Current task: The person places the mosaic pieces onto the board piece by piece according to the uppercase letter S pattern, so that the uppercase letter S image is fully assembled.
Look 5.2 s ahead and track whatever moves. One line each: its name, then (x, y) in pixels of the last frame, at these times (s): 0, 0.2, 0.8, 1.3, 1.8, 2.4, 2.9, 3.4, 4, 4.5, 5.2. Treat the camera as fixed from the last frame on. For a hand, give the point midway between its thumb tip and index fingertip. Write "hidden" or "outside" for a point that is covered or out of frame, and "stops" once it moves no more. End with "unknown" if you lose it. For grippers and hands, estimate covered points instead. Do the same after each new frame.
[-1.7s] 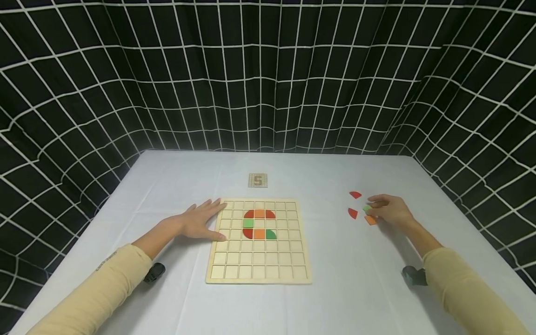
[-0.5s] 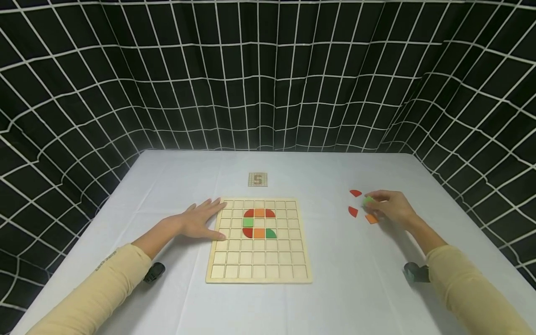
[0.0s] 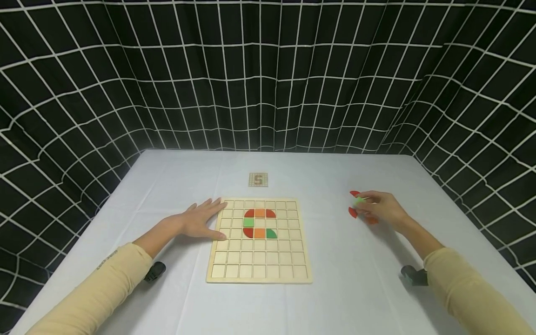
light green square tile: (359, 201) (347, 205) (327, 215) (313, 223) (298, 232) (284, 240) (276, 244) stops
right hand: (363, 201) (352, 206) (331, 216) (317, 224) (301, 234) (286, 242) (280, 245) (281, 242) (278, 240) (287, 231) (325, 208)

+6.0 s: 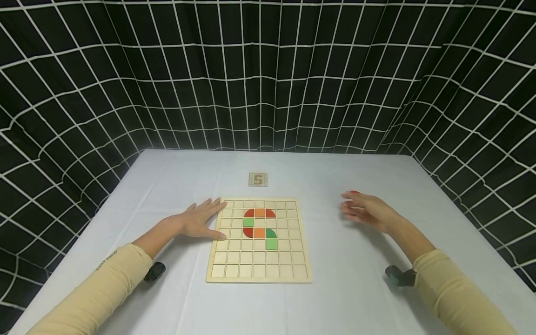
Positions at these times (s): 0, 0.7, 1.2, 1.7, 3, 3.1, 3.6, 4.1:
red quarter-circle tile: (352, 212) (352, 212) (352, 212) (353, 211) (333, 214) (329, 215) (316, 223) (304, 228)
right hand: (350, 196) (360, 198) (356, 208) (356, 211) (338, 214) (334, 217) (321, 224) (307, 229)

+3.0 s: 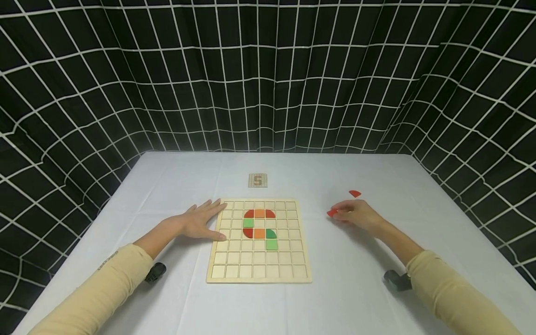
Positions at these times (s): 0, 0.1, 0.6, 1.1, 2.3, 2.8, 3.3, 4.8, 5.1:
red quarter-circle tile: (332, 213) (328, 215) (315, 223) (303, 228) (288, 248) (278, 252) (274, 256) stops
right hand: (338, 214) (334, 217) (320, 223) (307, 229) (288, 243) (280, 253) stops

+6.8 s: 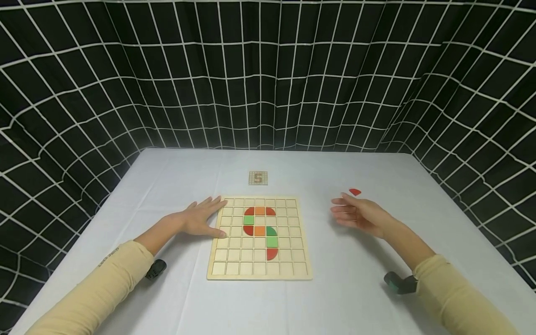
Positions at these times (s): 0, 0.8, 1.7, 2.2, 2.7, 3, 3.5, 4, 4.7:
orange square tile: hidden hidden (374, 217) (376, 215) (371, 213) (358, 213) (333, 217) (302, 223) (271, 238)
right hand: (341, 199) (380, 196) (380, 207) (378, 212) (373, 209) (362, 208) (337, 214) (306, 222) (272, 235)

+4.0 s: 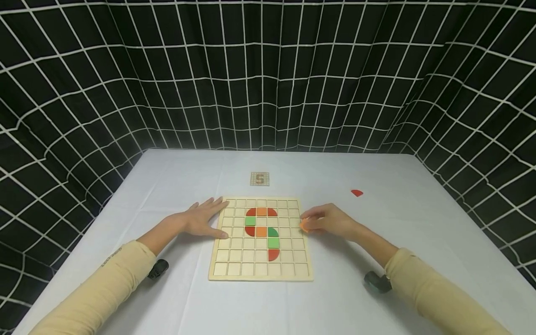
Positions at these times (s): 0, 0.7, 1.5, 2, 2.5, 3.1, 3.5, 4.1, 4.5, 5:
orange square tile: (304, 224) (273, 238) (260, 252) stops
right hand: (307, 223) (273, 236) (261, 251) (261, 253) (259, 249) (269, 230) (287, 212) (328, 193) (349, 187) (372, 182)

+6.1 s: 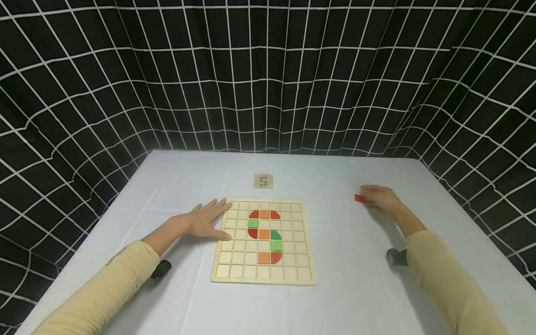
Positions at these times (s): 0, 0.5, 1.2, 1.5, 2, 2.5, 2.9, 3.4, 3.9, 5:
red quarter-circle tile: (358, 197) (358, 195) (358, 198) (350, 200) (332, 204) (317, 210) (305, 211) (283, 219) (268, 230) (248, 255)
right hand: (368, 190) (363, 194) (362, 198) (353, 200) (335, 208) (320, 212) (308, 214) (286, 222) (272, 231) (251, 254)

